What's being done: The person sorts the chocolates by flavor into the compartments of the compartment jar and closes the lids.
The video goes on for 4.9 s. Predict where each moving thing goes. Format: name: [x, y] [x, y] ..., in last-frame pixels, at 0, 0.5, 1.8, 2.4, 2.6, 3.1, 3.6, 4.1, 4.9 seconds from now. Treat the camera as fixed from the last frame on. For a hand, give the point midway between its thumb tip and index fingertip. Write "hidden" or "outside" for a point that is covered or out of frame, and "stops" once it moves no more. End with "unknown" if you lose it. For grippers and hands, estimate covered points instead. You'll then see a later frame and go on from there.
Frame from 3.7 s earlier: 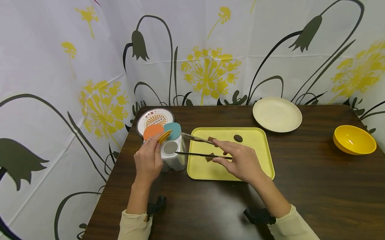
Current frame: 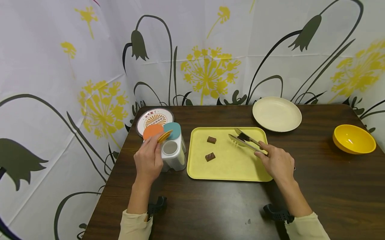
metal tongs: [256, 146] [257, 145] [227, 144] [201, 148] [196, 150] [193, 150] [196, 152] [213, 155] [282, 155]
dark oval chocolate: [243, 137] [243, 138] [207, 137] [180, 144] [174, 147] [171, 148] hidden hidden hidden
right hand: [248, 147] [250, 147] [223, 146] [199, 149] [193, 150] [189, 151] [191, 153] [209, 156] [275, 157]

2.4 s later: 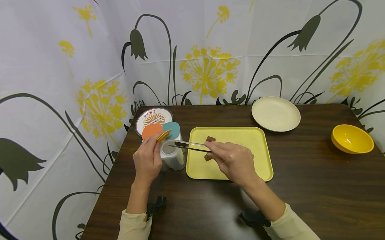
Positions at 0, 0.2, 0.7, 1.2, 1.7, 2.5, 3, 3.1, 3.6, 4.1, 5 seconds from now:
metal tongs: [201, 147] [196, 149] [192, 150] [196, 152] [213, 155] [281, 155] [309, 164] [311, 165] [312, 166] [312, 167] [315, 172]
dark oval chocolate: [179, 144] [173, 147] [171, 148] hidden hidden hidden hidden hidden hidden hidden hidden
right hand: [199, 149] [193, 150] [189, 151] [190, 153] [208, 156] [274, 157] [300, 164] [302, 164] [305, 164] [304, 164] [272, 145]

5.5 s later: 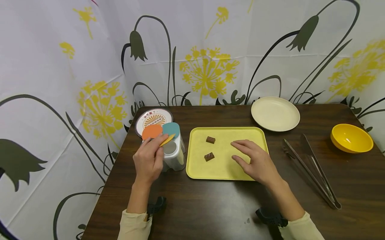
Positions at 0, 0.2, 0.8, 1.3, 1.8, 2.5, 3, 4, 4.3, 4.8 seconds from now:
right hand: [224, 151] [209, 156] [173, 151] [163, 148] [165, 151] stops

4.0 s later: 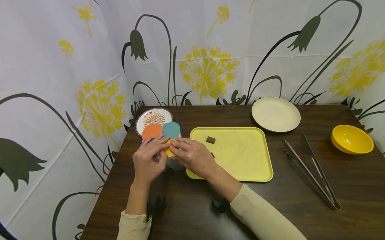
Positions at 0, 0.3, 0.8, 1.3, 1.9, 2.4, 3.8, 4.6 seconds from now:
right hand: [164, 151] [164, 151] [164, 152] [168, 148] [172, 138] [171, 139] [167, 149] [167, 147]

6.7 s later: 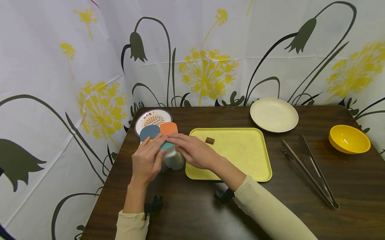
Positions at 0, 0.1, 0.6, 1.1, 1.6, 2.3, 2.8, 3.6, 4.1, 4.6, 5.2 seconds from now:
metal tongs: [312, 171] [312, 171] [312, 171] [312, 171] [312, 171] [312, 171] [312, 171] [307, 165] [305, 163] [302, 153] [268, 154]
right hand: [164, 144] [164, 144] [167, 146] [173, 148] [201, 144] [264, 142] [294, 154] [299, 162] [296, 160] [299, 154] [264, 154]

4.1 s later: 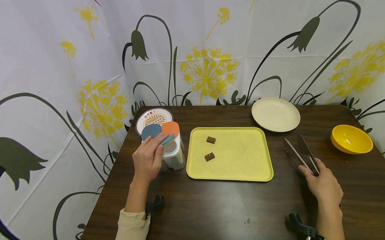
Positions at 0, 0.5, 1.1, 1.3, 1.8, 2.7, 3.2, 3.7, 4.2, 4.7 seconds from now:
metal tongs: [309, 164] [307, 153] [272, 154] [259, 154] [234, 161] [228, 160] [229, 159] [222, 150] [208, 147] [195, 148]
square brown chocolate: [209, 157] [209, 157] [209, 157] [209, 157] [209, 157] [211, 155] [211, 154] [202, 145] [185, 142] [172, 144]
right hand: [298, 160] [301, 154] [265, 154] [252, 156] [227, 161] [221, 160] [222, 158] [217, 151] [203, 149] [190, 150]

